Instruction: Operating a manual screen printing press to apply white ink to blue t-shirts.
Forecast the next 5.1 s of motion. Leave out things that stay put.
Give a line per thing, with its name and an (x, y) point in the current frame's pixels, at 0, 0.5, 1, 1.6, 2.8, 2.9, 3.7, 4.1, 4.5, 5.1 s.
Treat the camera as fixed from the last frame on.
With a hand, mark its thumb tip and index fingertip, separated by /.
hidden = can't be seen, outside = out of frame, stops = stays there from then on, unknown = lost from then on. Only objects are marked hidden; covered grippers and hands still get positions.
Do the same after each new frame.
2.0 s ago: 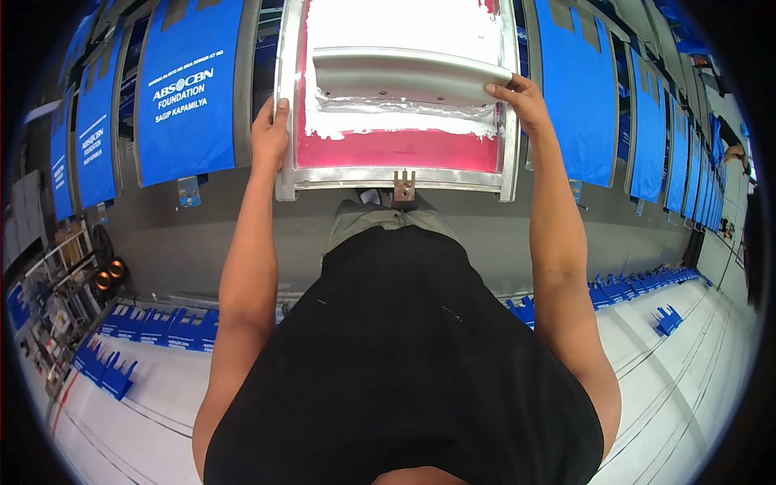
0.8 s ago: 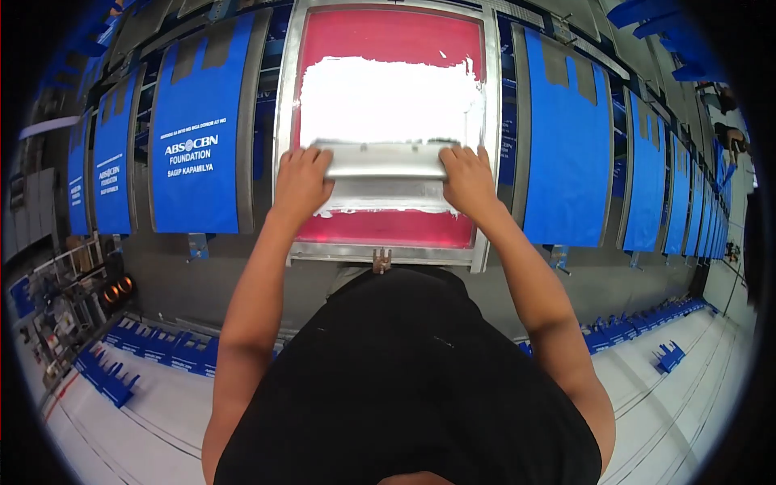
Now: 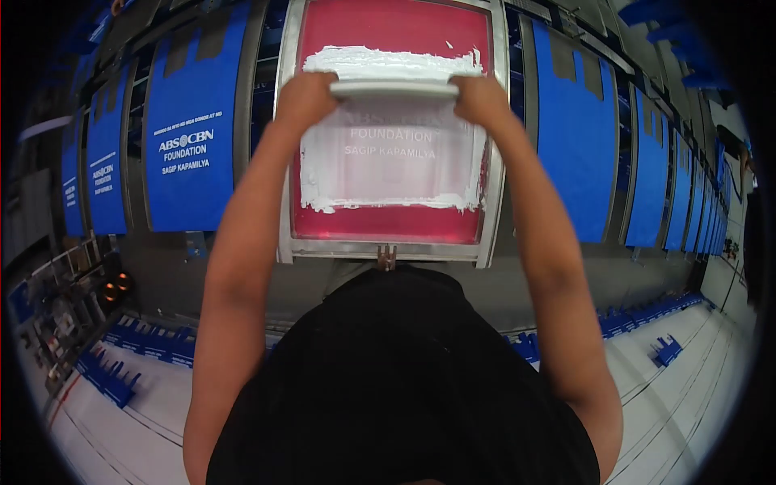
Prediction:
aluminum-handled squeegee: (394, 92) (396, 162) (391, 213) (390, 190) (188, 75) (158, 94) (159, 201) (159, 177) (162, 151) (266, 152)
aluminum printing screen with red mesh: (392, 121) (392, 121) (392, 121) (392, 121) (392, 121) (191, 136) (196, 125) (183, 126) (172, 124) (289, 120)
left hand: (338, 98)/(332, 85) (332, 174)/(339, 157) (326, 220)/(333, 203) (325, 198)/(331, 180) (159, 201)/(157, 199) (175, 263)/(182, 271) (180, 238)/(186, 256) (183, 237)/(185, 250) (127, 181)/(130, 176) (189, 178)/(192, 171)
right hand: (464, 102)/(449, 84) (466, 178)/(455, 156) (458, 217)/(446, 201) (459, 197)/(447, 180) (231, 60)/(231, 49) (187, 79)/(189, 69) (176, 208)/(166, 195) (193, 174)/(194, 155) (190, 147)/(205, 138) (319, 152)/(332, 139)

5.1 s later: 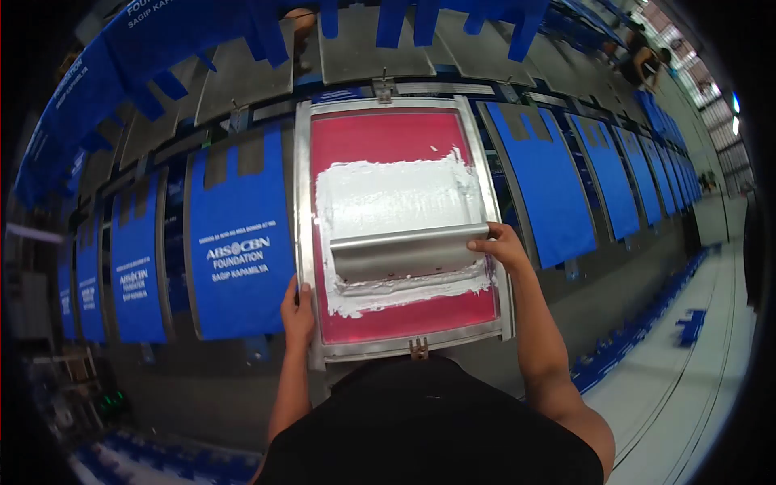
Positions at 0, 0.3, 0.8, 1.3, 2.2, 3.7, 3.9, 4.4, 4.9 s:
aluminum-handled squeegee: (407, 252) (423, 244) (401, 224) (412, 243) (417, 230) (403, 174) (417, 225) (409, 231) (409, 221)
aluminum printing screen with red mesh: (400, 222) (405, 223) (388, 203) (389, 199) (388, 185) stops
left hand: (305, 285)/(299, 278) (326, 284)/(317, 276) (299, 263)/(292, 257) (303, 266)/(279, 256) (355, 253)/(355, 232) (351, 190)/(343, 177) (355, 240)/(362, 220) (349, 253)/(354, 234) (347, 242)/(348, 223)
right hand: (471, 245)/(471, 234) (480, 235)/(477, 223) (462, 215)/(462, 201) (481, 232)/(478, 214) (482, 222)/(471, 209) (469, 174)/(451, 163) (476, 216)/(461, 203) (473, 228)/(455, 216) (477, 215)/(459, 204)

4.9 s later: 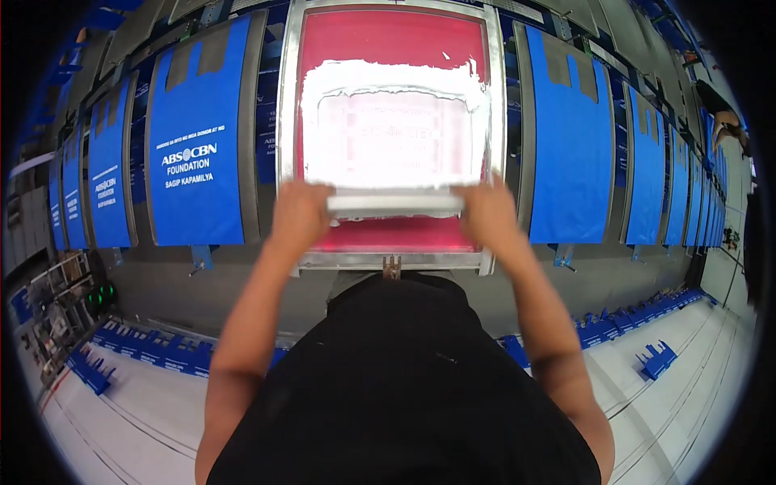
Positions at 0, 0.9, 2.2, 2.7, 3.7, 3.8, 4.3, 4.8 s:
aluminum-handled squeegee: (395, 202) (381, 100) (340, 177) (344, 178) (430, 174) (424, 175) (436, 179) (431, 215)
aluminum printing screen with red mesh: (394, 131) (389, 165) (349, 132) (350, 147) (434, 179) (429, 176) (442, 188) (461, 276)
left hand: (326, 213)/(329, 194) (385, 313)/(381, 320) (328, 240)/(317, 243) (254, 206)/(252, 196) (302, 205)/(292, 193) (295, 203)/(287, 191) (312, 202)/(300, 191) (363, 223)/(363, 209)
right hand: (471, 213)/(456, 194) (463, 117)/(451, 97) (400, 186)/(410, 167) (404, 184)/(410, 173) (503, 187)/(506, 170) (498, 184)/(500, 167) (502, 190)/(505, 172) (507, 228)/(495, 210)

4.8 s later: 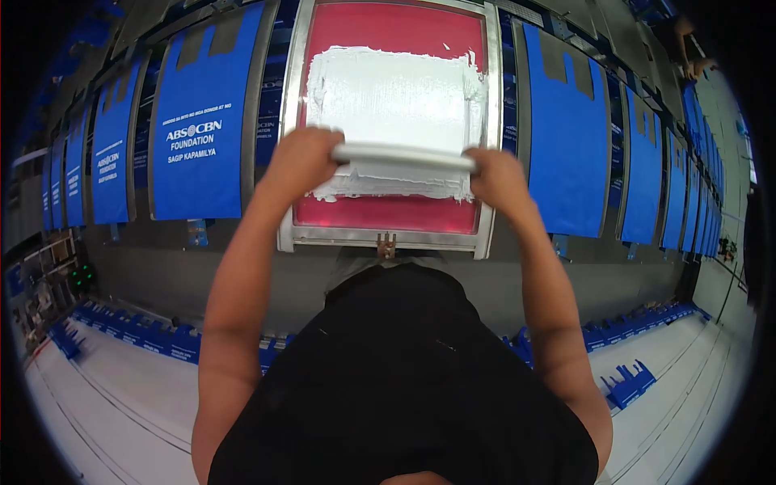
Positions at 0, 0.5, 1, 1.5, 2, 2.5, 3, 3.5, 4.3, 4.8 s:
aluminum-handled squeegee: (401, 158) (386, 177) (396, 245) (389, 211) (392, 145) (388, 101) (391, 97) (390, 132) (117, 141) (125, 255)
aluminum printing screen with red mesh: (393, 119) (393, 119) (393, 119) (393, 119) (393, 119) (393, 119) (393, 119) (393, 119) (101, 203) (105, 204)
left hand: (335, 162)/(335, 149) (320, 191)/(324, 173) (336, 260)/(342, 241) (318, 222)/(325, 203) (332, 157)/(325, 136) (332, 117)/(323, 100) (343, 106)/(330, 93) (330, 140)/(333, 125) (147, 284)/(153, 293) (147, 277)/(152, 289)
right hand: (480, 176)/(467, 158) (460, 190)/(450, 173) (462, 247)/(453, 229) (468, 223)/(451, 203) (468, 160)/(456, 145) (460, 119)/(447, 103) (460, 112)/(448, 97) (458, 149)/(448, 134) (126, 137)/(125, 124) (134, 262)/(127, 248)

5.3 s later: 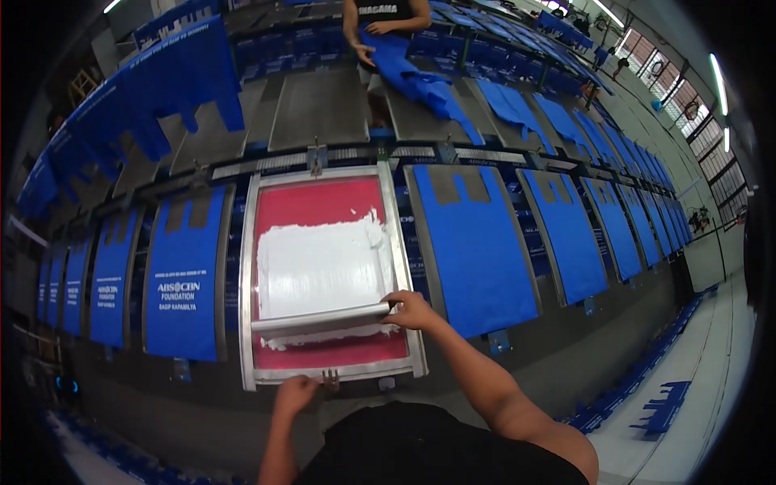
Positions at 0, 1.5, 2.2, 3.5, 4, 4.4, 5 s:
aluminum-handled squeegee: (324, 321) (491, 265) (500, 297) (510, 281) (518, 293) (503, 243) (501, 258)
aluminum printing screen with red mesh: (325, 272) (464, 250) stops
left hand: (316, 380)/(309, 384) (431, 292)/(416, 291) (481, 305)/(479, 288) (481, 297)/(483, 284) (486, 306)/(488, 293) (479, 251)/(472, 242) (475, 273)/(467, 259)
right hand: (382, 321)/(383, 305) (531, 258)/(526, 251) (537, 286)/(532, 280) (539, 277)/(533, 268) (544, 286)/(537, 279) (535, 240)/(525, 235) (536, 255)/(524, 249)

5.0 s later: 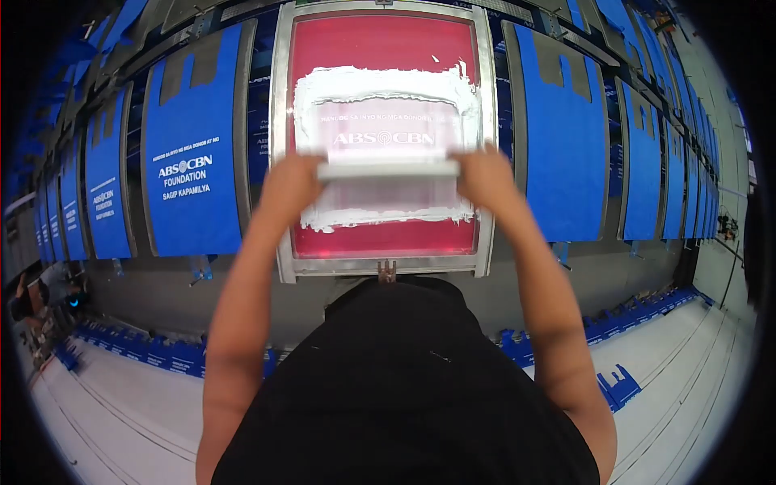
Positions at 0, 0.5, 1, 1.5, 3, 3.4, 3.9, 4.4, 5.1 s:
aluminum-handled squeegee: (388, 170) (380, 91) (369, 75) (375, 141) (522, 196) (528, 169) (528, 167) (559, 205) (534, 114)
aluminum printing screen with red mesh: (384, 137) (384, 137) (385, 137) (384, 131) (508, 160) (522, 149) (528, 147) (583, 165) (583, 165)
left hand: (326, 188)/(322, 163) (328, 105)/(322, 91) (383, 291)/(379, 302) (390, 284)/(390, 298) (424, 202)/(411, 189) (441, 182)/(422, 172) (439, 177)/(421, 168) (541, 193)/(530, 171) (486, 119)/(493, 97)
right hand: (468, 181)/(451, 162) (454, 101)/(439, 87) (448, 83)/(429, 67) (428, 152)/(405, 129) (575, 212)/(573, 200) (578, 181)/(576, 171) (581, 180)/(577, 168) (611, 221)/(610, 209) (573, 134)/(569, 119)

